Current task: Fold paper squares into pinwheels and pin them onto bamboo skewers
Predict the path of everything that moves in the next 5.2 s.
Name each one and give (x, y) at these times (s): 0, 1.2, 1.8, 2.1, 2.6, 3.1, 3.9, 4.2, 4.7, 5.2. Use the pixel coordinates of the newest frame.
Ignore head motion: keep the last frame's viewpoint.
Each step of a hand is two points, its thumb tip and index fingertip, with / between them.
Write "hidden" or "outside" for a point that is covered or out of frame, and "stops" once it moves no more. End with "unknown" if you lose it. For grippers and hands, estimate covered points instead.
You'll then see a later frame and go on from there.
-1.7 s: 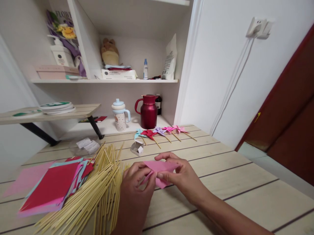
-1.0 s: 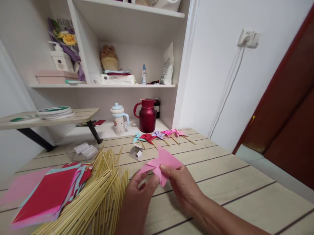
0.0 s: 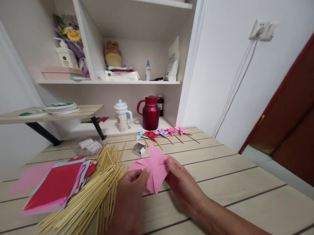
pink paper pinwheel: (153, 168) (153, 169) (156, 171) (156, 171) (157, 172) (156, 172) (161, 179) (168, 162) (163, 166) (162, 172)
left hand: (153, 168)/(153, 174) (152, 169)/(156, 175) (155, 171)/(157, 176) (158, 172)/(158, 177) (157, 173)/(158, 178) (154, 174)/(156, 177) (156, 178)/(163, 177) (149, 168)/(139, 151) (163, 175)/(158, 167) (161, 174)/(160, 177)
right hand: (167, 160)/(159, 162) (165, 175)/(158, 175) (163, 172)/(163, 176) (164, 172)/(164, 176) (165, 173)/(166, 178) (163, 175)/(166, 169) (170, 174)/(164, 178) (170, 163)/(173, 167) (165, 168)/(169, 171) (163, 171)/(168, 174)

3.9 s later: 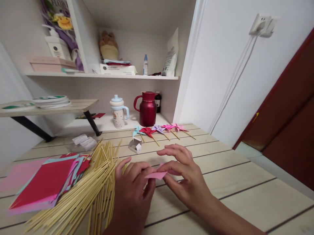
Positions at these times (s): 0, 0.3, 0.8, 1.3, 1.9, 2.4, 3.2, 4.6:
pink paper pinwheel: (156, 175) (163, 157) (158, 162) (156, 167) (143, 165) (140, 161) (150, 165) (150, 167)
left hand: (150, 173)/(158, 173) (143, 163)/(134, 147) (158, 171)/(153, 162) (156, 170)/(155, 173) (145, 164)/(146, 169) (138, 158)/(143, 156) (149, 166)/(149, 172) (153, 167)/(155, 173)
right hand: (165, 169)/(158, 173) (165, 158)/(168, 162) (160, 164)/(164, 167) (158, 166)/(163, 170) (170, 153)/(166, 143) (157, 172)/(150, 167) (156, 173)/(159, 179) (159, 168)/(164, 174)

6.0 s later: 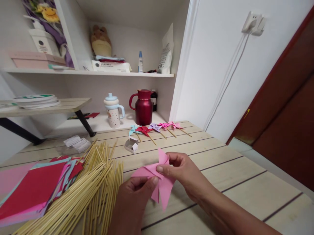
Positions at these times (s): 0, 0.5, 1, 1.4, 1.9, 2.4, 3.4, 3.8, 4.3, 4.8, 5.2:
pink paper pinwheel: (158, 176) (157, 178) (136, 163) (139, 165) (146, 166) (148, 165) (150, 165) (155, 167) (158, 169) (155, 165) (154, 168)
left hand: (159, 176)/(159, 179) (157, 178)/(157, 183) (136, 162)/(138, 167) (137, 161)/(142, 168) (146, 166)/(149, 174) (149, 167)/(152, 172) (147, 170)/(149, 175) (150, 173)/(153, 176) (152, 173)/(152, 174) (155, 171)/(151, 165) (154, 170)/(153, 170)
right hand: (155, 168)/(160, 170) (155, 168)/(159, 172) (161, 167)/(156, 155) (152, 178)/(147, 173) (153, 172)/(155, 175) (155, 169)/(160, 176) (160, 163)/(164, 139) (157, 177)/(157, 166) (156, 173)/(158, 169) (156, 166)/(155, 165) (154, 171)/(154, 167)

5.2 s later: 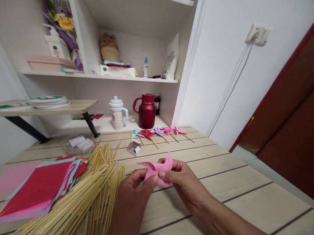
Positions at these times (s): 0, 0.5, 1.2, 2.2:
pink paper pinwheel: (158, 172) (157, 173) (150, 163) (102, 148)
left hand: (157, 173)/(156, 173) (155, 174)/(157, 175) (144, 165)/(148, 165) (104, 151)/(101, 149)
right hand: (159, 174)/(158, 171) (161, 169)/(158, 171) (170, 149)/(165, 154) (138, 145)/(143, 140)

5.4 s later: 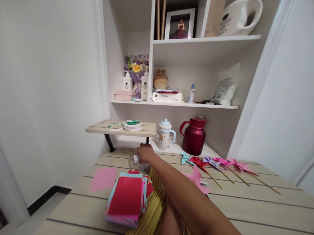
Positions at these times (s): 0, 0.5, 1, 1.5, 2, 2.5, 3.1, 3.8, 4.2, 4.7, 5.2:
pink paper pinwheel: hidden hidden (185, 181) (176, 162) (195, 176) (197, 180) (203, 184) (207, 188) (202, 187) (194, 182) (189, 177)
small white box of thumbtacks: (136, 159) (136, 155) (204, 177) (223, 201) (219, 201) (219, 204) (217, 205) (217, 207) (218, 204) (218, 203) (224, 204)
right hand: (138, 158)/(138, 153) (138, 155)/(138, 150) (209, 185)/(193, 160) (220, 206)/(217, 195) (224, 219)/(210, 189) (221, 204)/(212, 197) (220, 206)/(218, 209) (217, 202)/(217, 207) (218, 194)/(214, 197) (222, 197)/(213, 195) (225, 201)/(217, 202)

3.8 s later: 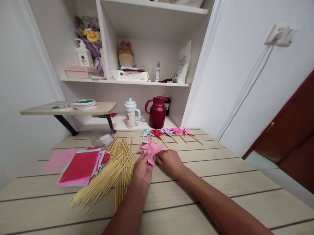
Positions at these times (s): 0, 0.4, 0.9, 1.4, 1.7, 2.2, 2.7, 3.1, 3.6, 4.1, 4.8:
pink paper pinwheel: (151, 149) (149, 150) (143, 148) (138, 145) (142, 144) (145, 144) (143, 144) (142, 145) stops
small metal thumbtack: hidden hidden hidden hidden hidden hidden hidden (156, 180) (156, 181) (161, 187) (169, 196)
left hand: (150, 152)/(148, 150) (147, 150)/(147, 148) (141, 149)/(141, 147) (138, 148)/(136, 146) (141, 147)/(139, 144) (144, 148)/(142, 145) (142, 148)/(139, 145) (141, 149)/(139, 146) (141, 150)/(139, 148) stops
right hand: (158, 158)/(159, 161) (160, 152)/(158, 155) (161, 154)/(156, 154) (163, 155)/(159, 157) (161, 156)/(158, 160) (163, 153)/(160, 156) (157, 178)/(156, 182) (158, 177)/(154, 180) (157, 184)/(155, 182) (164, 193)/(163, 193) (161, 190)/(160, 187)

